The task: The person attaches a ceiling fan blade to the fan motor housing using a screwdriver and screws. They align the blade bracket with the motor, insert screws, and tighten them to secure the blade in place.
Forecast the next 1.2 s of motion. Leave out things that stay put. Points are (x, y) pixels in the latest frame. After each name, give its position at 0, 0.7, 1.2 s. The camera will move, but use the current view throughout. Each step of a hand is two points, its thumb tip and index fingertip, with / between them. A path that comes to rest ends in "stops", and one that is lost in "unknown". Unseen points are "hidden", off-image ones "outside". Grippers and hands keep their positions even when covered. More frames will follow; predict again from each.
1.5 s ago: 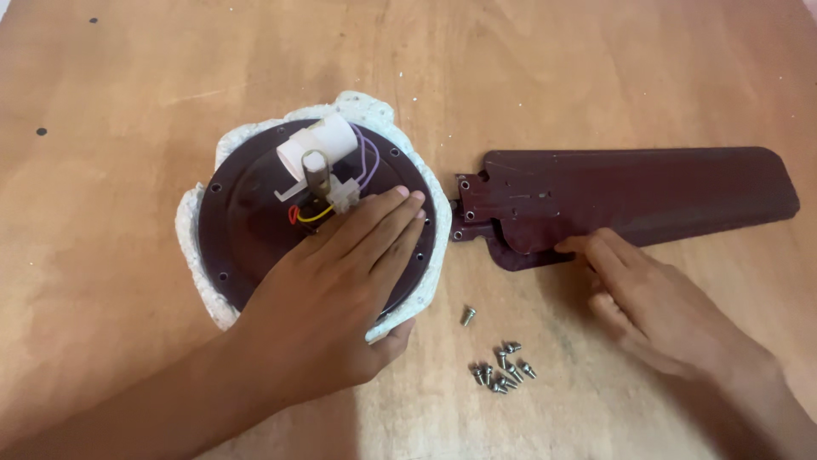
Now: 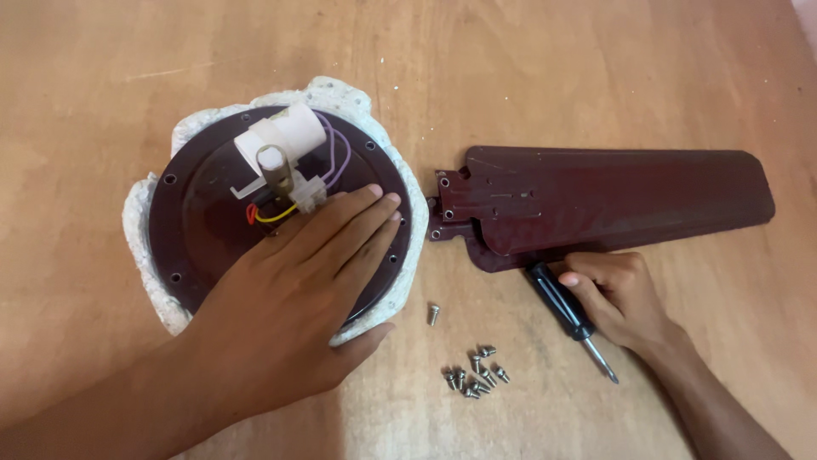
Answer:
right hand: (561, 270)/(594, 289) (596, 257)/(602, 282) (598, 255)/(602, 281)

